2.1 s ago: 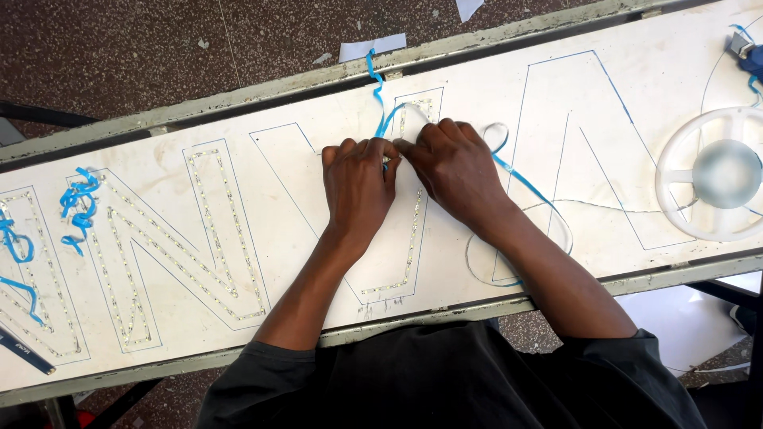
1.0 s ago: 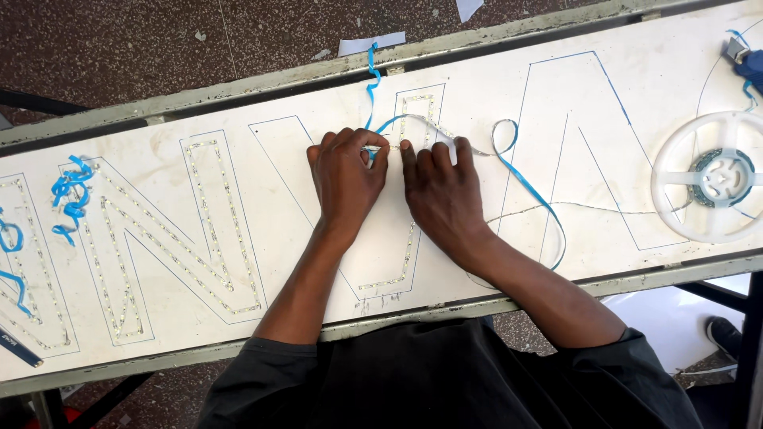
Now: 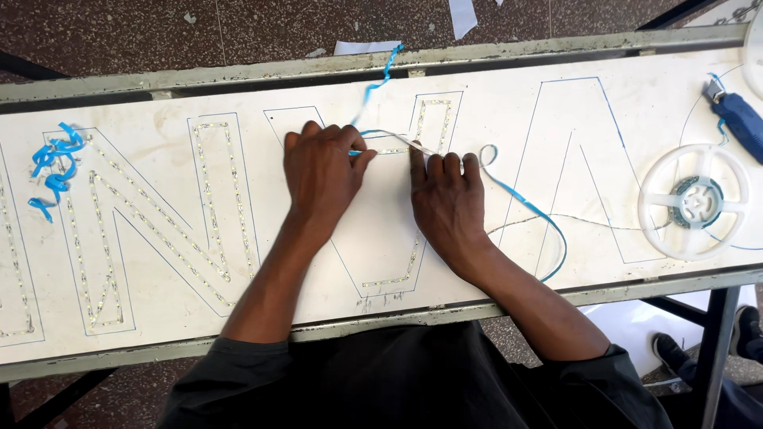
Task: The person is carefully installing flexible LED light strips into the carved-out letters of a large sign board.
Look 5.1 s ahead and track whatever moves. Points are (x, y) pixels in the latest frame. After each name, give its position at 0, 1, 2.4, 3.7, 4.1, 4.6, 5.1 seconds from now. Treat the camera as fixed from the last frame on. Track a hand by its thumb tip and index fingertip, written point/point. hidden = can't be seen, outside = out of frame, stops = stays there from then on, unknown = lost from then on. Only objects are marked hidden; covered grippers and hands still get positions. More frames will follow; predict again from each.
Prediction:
LED strip with blue backing: (393, 138) (323, 172) (388, 240) (361, 163) (356, 160) (369, 162) (394, 176)
left hand: (364, 155)/(360, 150) (183, 194)/(199, 172) (345, 286)/(334, 280) (327, 163)/(328, 160) (314, 166)/(314, 166) (328, 157)/(325, 148) (376, 166)/(372, 162)
right hand: (432, 190)/(420, 148) (438, 186)/(422, 143) (436, 194)/(430, 145) (438, 173)/(417, 152) (434, 176)/(417, 146) stops

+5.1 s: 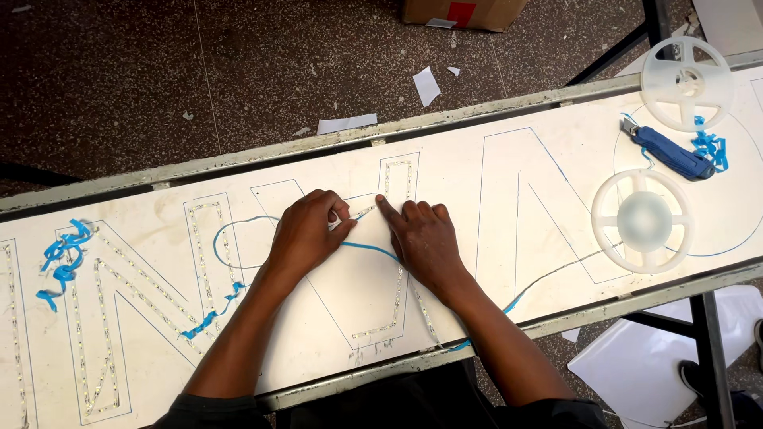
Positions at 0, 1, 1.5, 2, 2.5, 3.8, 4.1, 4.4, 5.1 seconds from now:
LED strip with blue backing: (364, 232) (342, 225) (323, 223) (315, 228) (297, 239) (251, 247) (257, 246) (276, 247) (299, 235)
left hand: (346, 225)/(342, 223) (320, 218)/(318, 218) (283, 218)/(286, 225) (259, 237)/(266, 236) (233, 247)/(236, 256) (171, 241)/(175, 259) (161, 264)/(141, 282) (228, 238)/(227, 214) (275, 227)/(277, 233)
right hand: (396, 227)/(381, 200) (402, 234)/(381, 206) (401, 233)/(382, 204) (400, 234)/(382, 203) (400, 235)/(382, 202) (328, 250)/(324, 217) (329, 249)/(321, 220) (330, 251)/(325, 221) (336, 252)/(322, 220)

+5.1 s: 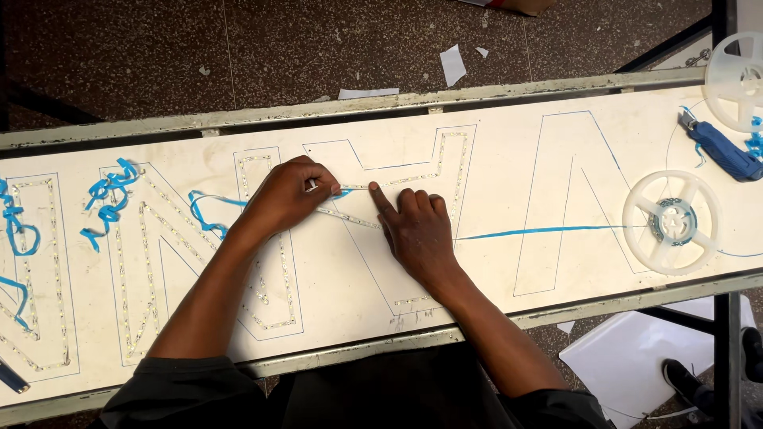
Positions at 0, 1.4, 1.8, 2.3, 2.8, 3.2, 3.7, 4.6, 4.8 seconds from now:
LED strip with blue backing: (352, 197) (370, 190) (366, 192) (351, 194) (349, 194) (347, 190) (353, 182) (350, 171) (348, 171)
left hand: (331, 186)/(332, 192) (327, 188)/(324, 195) (324, 187)/(322, 194) (334, 184)/(325, 190) (332, 184)/(336, 185) (335, 181)/(339, 175) (349, 173)/(350, 169) (339, 154)/(337, 145) (336, 152)/(336, 143)
right hand: (384, 218)/(374, 184) (422, 201)/(431, 175) (416, 202)/(414, 172) (384, 208)/(366, 186) (384, 210)/(366, 184) (381, 210)/(360, 185) (377, 213)/(360, 182) (377, 216)/(360, 187) (376, 218)/(360, 189)

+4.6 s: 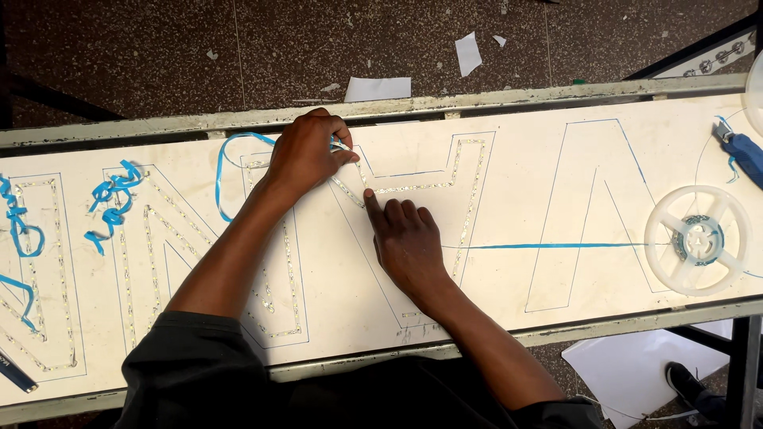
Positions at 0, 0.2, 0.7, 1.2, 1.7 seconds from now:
LED strip with blue backing: (358, 176) (357, 176) (353, 162) (346, 160) (344, 163)
left hand: (347, 158)/(346, 149) (344, 155)/(345, 146) (347, 147)/(348, 137) (336, 129)/(342, 117) (339, 157)/(344, 140)
right hand: (384, 224)/(368, 193) (384, 225)/(368, 195) (375, 215)/(365, 193) (377, 216)/(364, 194) (373, 205)/(367, 191)

